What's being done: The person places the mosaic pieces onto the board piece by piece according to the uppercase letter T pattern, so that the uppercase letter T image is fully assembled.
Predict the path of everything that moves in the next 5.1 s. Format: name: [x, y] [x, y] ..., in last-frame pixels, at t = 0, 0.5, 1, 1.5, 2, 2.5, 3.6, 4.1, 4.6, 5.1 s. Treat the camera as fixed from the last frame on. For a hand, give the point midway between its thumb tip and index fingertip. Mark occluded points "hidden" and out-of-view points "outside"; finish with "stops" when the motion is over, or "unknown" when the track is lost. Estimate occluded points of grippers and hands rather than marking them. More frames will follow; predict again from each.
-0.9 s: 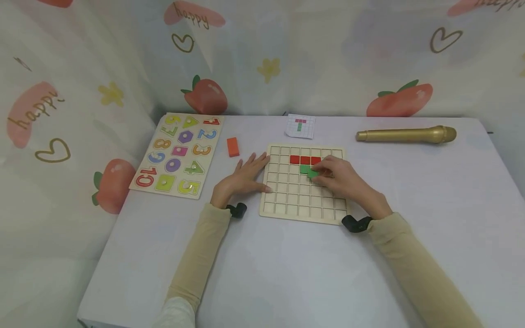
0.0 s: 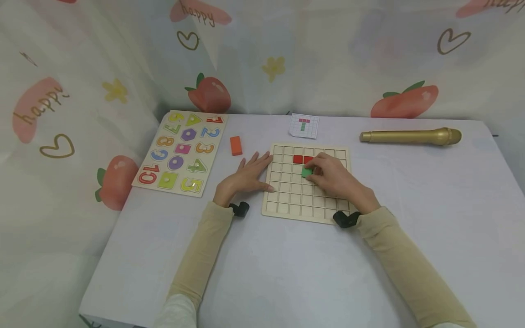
green square mosaic tile: [362, 195] [362, 195] [362, 195] [362, 195] [363, 194] [356, 191] [324, 184] [318, 185] stops
right hand: [315, 175] [317, 180] [330, 182] [349, 188] [366, 195] [364, 188] [335, 184] [328, 186] stops

